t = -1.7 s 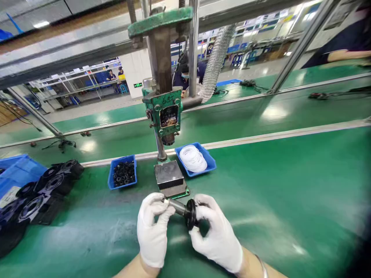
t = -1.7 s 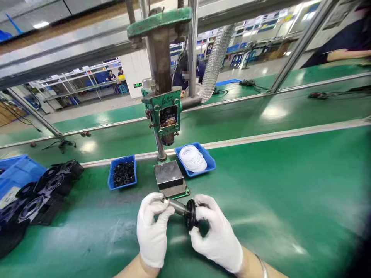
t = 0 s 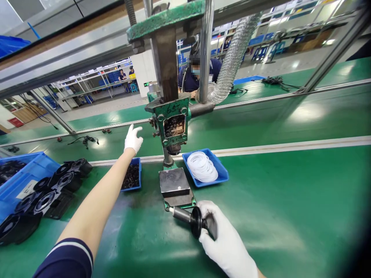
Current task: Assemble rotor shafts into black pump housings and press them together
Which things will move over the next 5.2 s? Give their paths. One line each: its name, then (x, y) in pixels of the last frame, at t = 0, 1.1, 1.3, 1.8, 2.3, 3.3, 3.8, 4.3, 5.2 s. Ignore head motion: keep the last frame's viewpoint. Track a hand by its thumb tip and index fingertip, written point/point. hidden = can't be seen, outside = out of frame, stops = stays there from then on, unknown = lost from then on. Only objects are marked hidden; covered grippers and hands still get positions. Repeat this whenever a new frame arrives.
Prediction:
small black bushing: hidden hidden (133, 168) (150, 188) (147, 195) (163, 204) (168, 212) (169, 214) hidden
left hand: (143, 137)/(143, 128) (138, 163)/(135, 163) (134, 170)/(131, 166) (156, 192)/(150, 183) (147, 186)/(149, 191) (160, 198)/(166, 200) (170, 210)/(170, 204) (170, 208)/(173, 209) (170, 236)/(173, 195)
right hand: (202, 228)/(201, 219) (199, 224)/(201, 215) (200, 225)/(201, 216) (200, 224)/(202, 215) (193, 220)/(200, 214) (196, 220)/(202, 213) (198, 227)/(202, 218) (204, 241)/(202, 229) (201, 232)/(203, 224)

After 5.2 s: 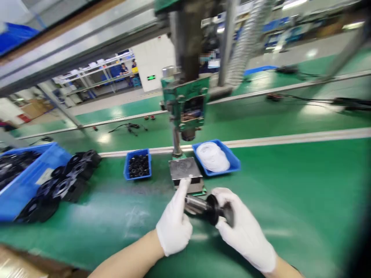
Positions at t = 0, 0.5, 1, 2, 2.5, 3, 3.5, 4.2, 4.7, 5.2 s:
rotor shaft with black impeller: (207, 208) (208, 207) (209, 205) (225, 211) (207, 244) (210, 259) (197, 227) (199, 223) (198, 220) (199, 217)
small black bushing: hidden hidden (188, 197) (203, 196) hidden hidden hidden hidden hidden hidden
black pump housing: (38, 208) (30, 204) (94, 218) (173, 241) (163, 246) (188, 260) (194, 243) (193, 232) (196, 231) (195, 228)
left hand: (185, 219)/(188, 182) (55, 195)/(49, 191) (98, 221)/(93, 223) (174, 224)/(174, 219) (150, 215)/(157, 208) (175, 242)/(179, 229) (183, 199)/(196, 204) (206, 259)/(181, 190) (205, 250)/(180, 189) (208, 249)/(181, 191)

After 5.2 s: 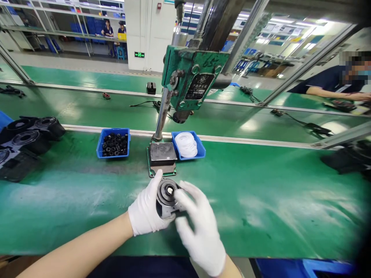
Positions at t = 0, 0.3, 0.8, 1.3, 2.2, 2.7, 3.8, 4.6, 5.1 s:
rotor shaft with black impeller: (169, 191) (175, 194) (184, 190) (185, 191) (173, 192) (173, 195) (175, 186) (179, 188) (178, 187)
black pump housing: (167, 199) (171, 203) (182, 201) (180, 201) (170, 198) (171, 202) (175, 196) (178, 195) (178, 193)
left hand: (172, 214)/(157, 170) (164, 227)/(163, 181) (145, 176)/(141, 157) (142, 177)/(140, 158) (171, 215)/(162, 169) (171, 221)/(167, 176) (175, 195)/(178, 180) (180, 205)/(174, 175) (179, 204)/(172, 175)
right hand: (180, 212)/(175, 193) (167, 214)/(162, 195) (183, 209)/(176, 195) (178, 211)/(173, 199) (190, 192)/(187, 179) (208, 193)/(197, 184) (181, 193)/(181, 179) (228, 186)/(212, 189) (227, 176)/(213, 181)

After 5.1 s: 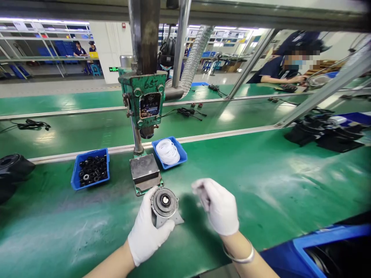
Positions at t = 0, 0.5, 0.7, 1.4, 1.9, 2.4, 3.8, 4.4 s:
black pump housing: (165, 208) (165, 210) (164, 212) (163, 213) (164, 213) (165, 213) (165, 218) (165, 218)
white sealing ring: hidden hidden hidden hidden hidden (170, 148) (193, 120) (162, 192)
left hand: (168, 220)/(157, 190) (167, 222)/(157, 189) (164, 226)/(155, 191) (164, 226)/(155, 191) (165, 228)/(155, 191) (163, 228)/(154, 192) (182, 164)/(174, 155) (149, 202)/(158, 183)
right hand: (205, 179)/(195, 187) (169, 148)/(167, 147) (172, 147)/(169, 147) (171, 153)/(172, 154) (170, 149)/(169, 148) (170, 148)/(171, 149) (195, 123)/(191, 123) (175, 195)/(171, 197)

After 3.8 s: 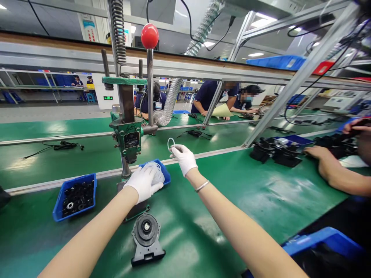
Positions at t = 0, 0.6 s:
white sealing ring: (171, 145) (144, 211)
left hand: (163, 184)/(157, 176) (131, 223)/(140, 203)
right hand: (172, 148)/(170, 148) (155, 213)/(151, 216)

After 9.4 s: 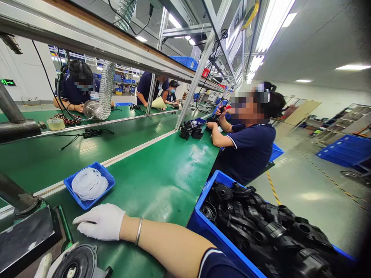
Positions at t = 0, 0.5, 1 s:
right hand: (76, 230)/(73, 225) (76, 231)/(72, 225) (90, 207)/(86, 195)

